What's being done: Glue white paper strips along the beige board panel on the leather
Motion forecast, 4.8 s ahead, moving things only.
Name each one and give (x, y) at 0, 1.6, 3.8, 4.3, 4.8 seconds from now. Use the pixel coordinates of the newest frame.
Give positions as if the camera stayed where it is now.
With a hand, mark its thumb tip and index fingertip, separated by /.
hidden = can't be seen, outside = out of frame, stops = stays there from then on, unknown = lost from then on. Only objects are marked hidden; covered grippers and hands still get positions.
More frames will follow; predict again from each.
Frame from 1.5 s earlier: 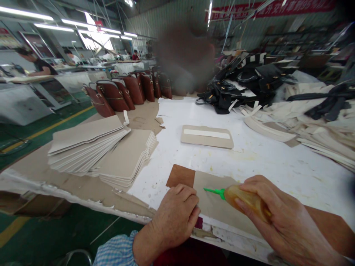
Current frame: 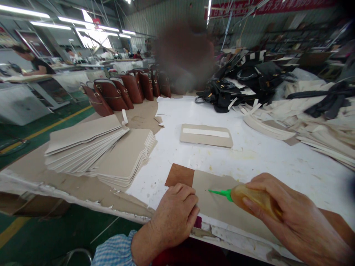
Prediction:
amber glue bottle with green nozzle: (252, 201) outside hidden outside outside
white paper strip: hidden hidden (298, 118) (274, 161) (239, 222)
right hand: (244, 198)/(245, 196) outside (276, 127)/(279, 134) unknown

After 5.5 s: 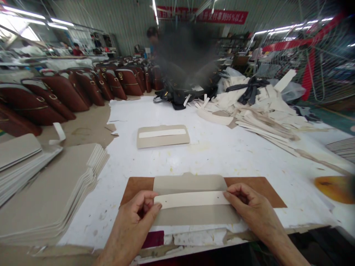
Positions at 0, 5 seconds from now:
left hand: (156, 201)/(158, 200) (177, 231)/(164, 201)
right hand: (224, 193)/(227, 197) (235, 221)/(215, 202)

